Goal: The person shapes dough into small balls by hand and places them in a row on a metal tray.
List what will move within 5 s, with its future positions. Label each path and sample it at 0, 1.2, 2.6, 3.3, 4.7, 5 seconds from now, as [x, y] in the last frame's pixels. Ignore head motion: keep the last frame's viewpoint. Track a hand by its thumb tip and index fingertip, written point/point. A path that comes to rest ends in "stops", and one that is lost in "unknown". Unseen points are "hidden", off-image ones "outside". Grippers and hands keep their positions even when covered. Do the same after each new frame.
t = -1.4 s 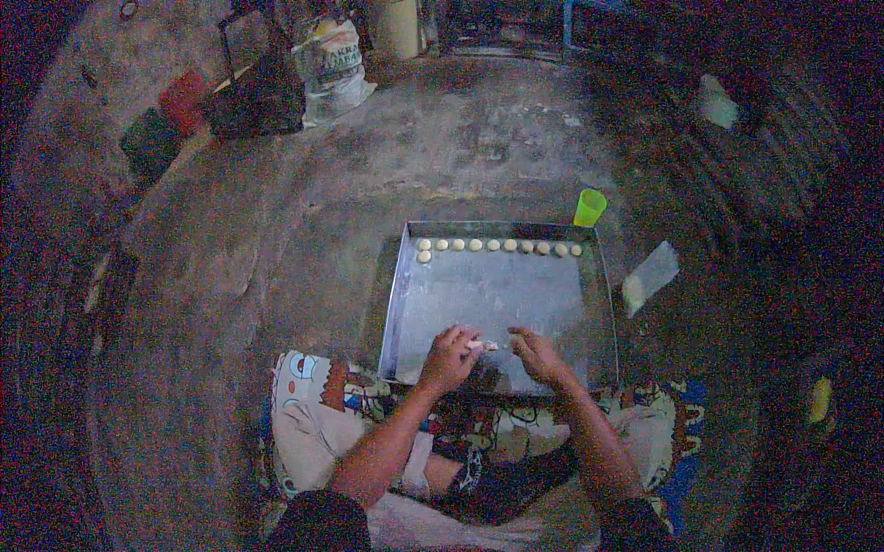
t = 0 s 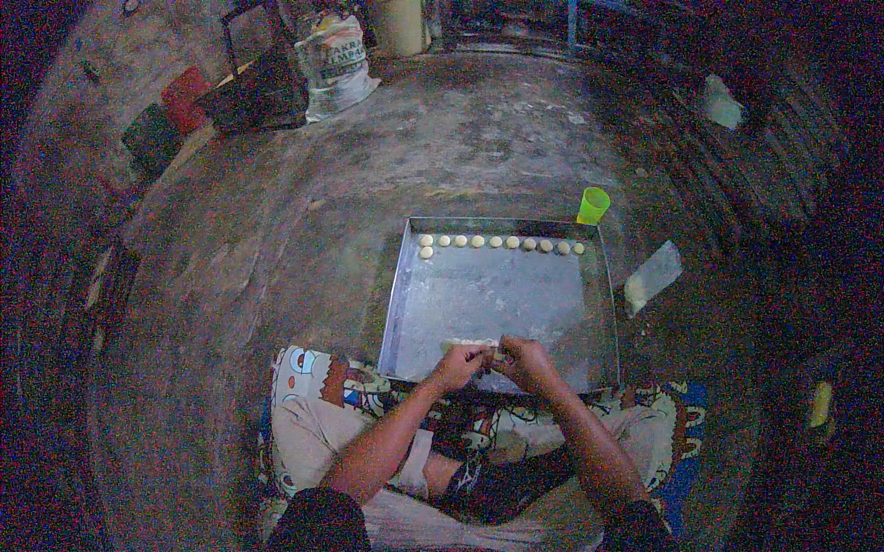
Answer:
small dough piece: [489, 357] [467, 359] [457, 376] [464, 372] [461, 382] [454, 390]
left hand: [489, 359]/[493, 355] [469, 360]/[465, 354] [459, 376]/[460, 365] [456, 373]/[462, 365] [462, 383]/[456, 376] [457, 390]/[454, 383]
right hand: [491, 361]/[505, 355] [497, 378]/[505, 373] [465, 378]/[470, 371] [464, 381]/[470, 361] [466, 396]/[464, 377] [462, 403]/[464, 384]

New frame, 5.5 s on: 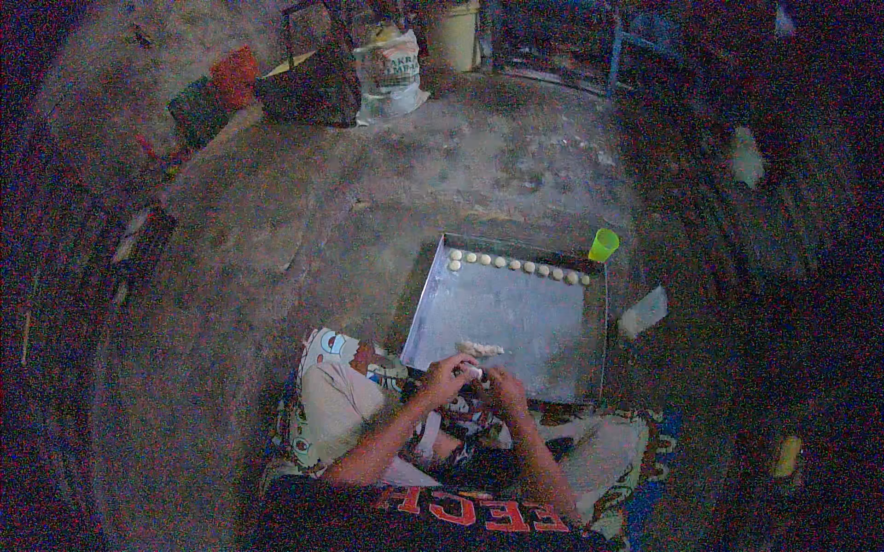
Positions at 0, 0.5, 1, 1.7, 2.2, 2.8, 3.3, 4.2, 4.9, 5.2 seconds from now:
small dough piece: [475, 373] [473, 369] [479, 364] [485, 366] [478, 362] [477, 361] [498, 353] [479, 367] [471, 376] [467, 373]
left hand: [475, 371]/[473, 364] [469, 370]/[467, 369] [470, 369]/[472, 359] [487, 372]/[488, 357] [478, 368]/[487, 359] [476, 368]/[479, 360] [496, 352]/[505, 348] [448, 270]/[435, 263] [477, 364]/[471, 369] [465, 378]/[459, 378]
right hand: [477, 386]/[483, 372] [477, 378]/[477, 362] [483, 366]/[482, 363] [493, 359]/[481, 367] [480, 363]/[470, 363] [489, 358]/[472, 370] [508, 352]/[491, 361] [477, 365]/[472, 378] [465, 387]/[470, 380] [470, 384]/[471, 372]

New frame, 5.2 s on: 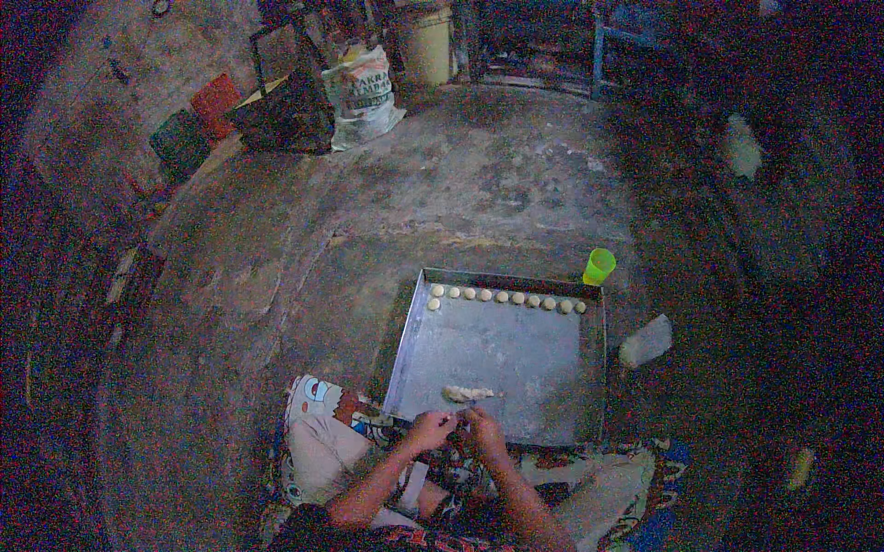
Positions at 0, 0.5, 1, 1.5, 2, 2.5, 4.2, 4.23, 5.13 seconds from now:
small dough piece: [457, 418] [447, 436] [466, 416] [476, 413] [479, 420] [482, 432] [485, 414] [485, 415] [489, 405]
left hand: [455, 422]/[450, 421] [441, 441]/[444, 432] [457, 433]/[467, 408] [468, 423]/[468, 405] [470, 430]/[473, 414] [477, 443]/[479, 427] [481, 430]/[477, 411] [482, 428]/[478, 410] [486, 420]/[486, 403]
right hand: [459, 431]/[460, 419] [451, 440]/[453, 433] [463, 425]/[471, 424] [473, 415]/[477, 416] [478, 423]/[480, 423] [481, 432]/[482, 435] [485, 415]/[483, 422] [488, 415]/[486, 420] [490, 407]/[484, 410]

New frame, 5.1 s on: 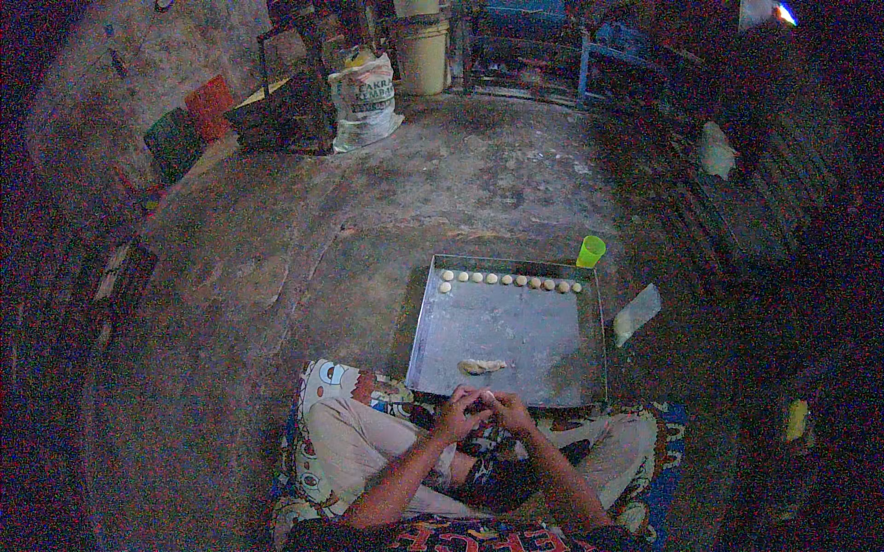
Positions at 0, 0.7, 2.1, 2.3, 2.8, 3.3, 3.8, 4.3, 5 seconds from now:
small dough piece: [486, 396] [487, 395] [484, 410] [478, 409] [486, 405] [486, 414] [480, 431] [469, 433] [446, 396]
left hand: [484, 409]/[484, 393] [488, 405]/[485, 396] [477, 421]/[482, 412] [470, 421]/[475, 411] [478, 419]/[480, 405] [481, 435]/[486, 411] [474, 448]/[483, 429] [465, 439]/[472, 428] [444, 397]/[447, 394]
right hand: [488, 398]/[481, 402] [492, 400]/[485, 400] [482, 407]/[485, 405] [478, 409]/[482, 410] [485, 406]/[483, 406] [488, 415]/[485, 413] [482, 429]/[477, 426] [477, 434]/[469, 437] [456, 405]/[452, 409]

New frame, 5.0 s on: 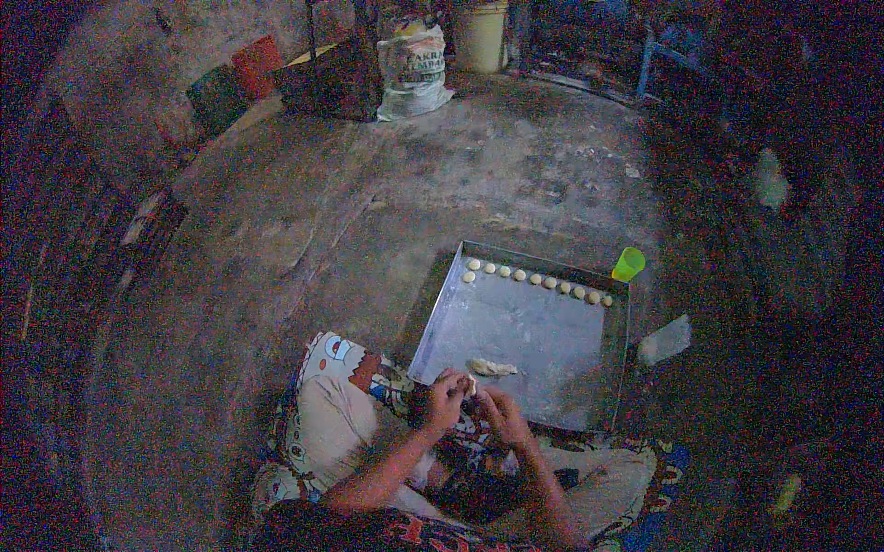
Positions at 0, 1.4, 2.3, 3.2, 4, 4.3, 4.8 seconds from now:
small dough piece: [470, 386] [484, 347] [478, 323] [493, 343] [472, 355] [489, 351] [486, 340]
left hand: [466, 388]/[470, 385] [481, 348]/[490, 349] [474, 319]/[490, 325] [493, 350]/[498, 341] [461, 363]/[464, 351] [491, 363]/[507, 356] [484, 338]/[492, 339]
right hand: [482, 396]/[476, 401] [491, 350]/[477, 362] [482, 327]/[469, 341] [496, 336]/[482, 345] [471, 353]/[470, 375] [483, 353]/[476, 367] [500, 341]/[471, 350]

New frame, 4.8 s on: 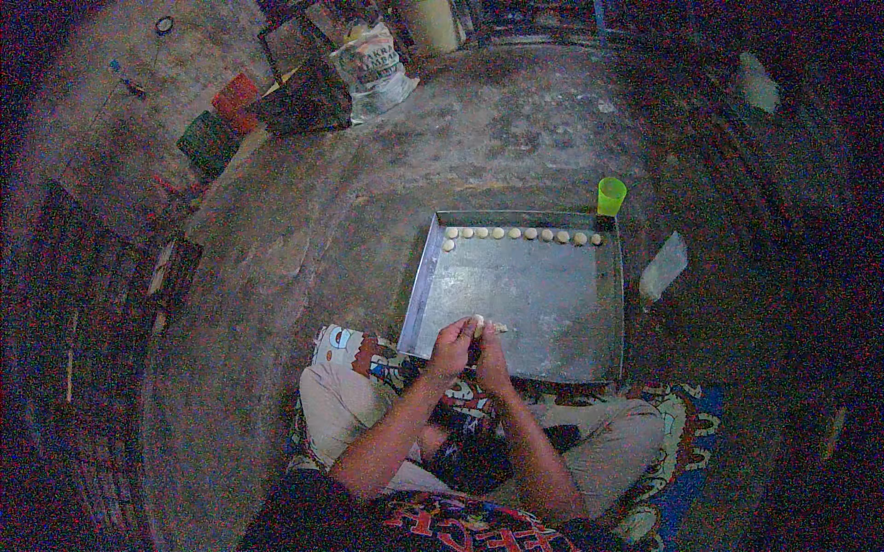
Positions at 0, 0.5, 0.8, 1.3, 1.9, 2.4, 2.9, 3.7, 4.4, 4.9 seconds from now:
small dough piece: [478, 323] [473, 330] [482, 330] [477, 322] [475, 329] [475, 319] [472, 320] [485, 333] [481, 333] [471, 343]
left hand: [475, 321]/[485, 322] [475, 332]/[486, 324] [487, 344]/[491, 321] [471, 321]/[486, 326] [478, 336]/[483, 319] [469, 319]/[486, 321] [467, 311]/[485, 324] [482, 348]/[485, 330] [486, 339]/[491, 321] [472, 345]/[479, 332]
right hand: [491, 323]/[465, 334] [482, 326]/[475, 348] [486, 327]/[477, 343] [482, 331]/[465, 335] [480, 328]/[472, 331] [478, 324]/[465, 332] [469, 336]/[468, 336] [489, 327]/[480, 340] [489, 323]/[484, 342] [464, 344]/[466, 349]

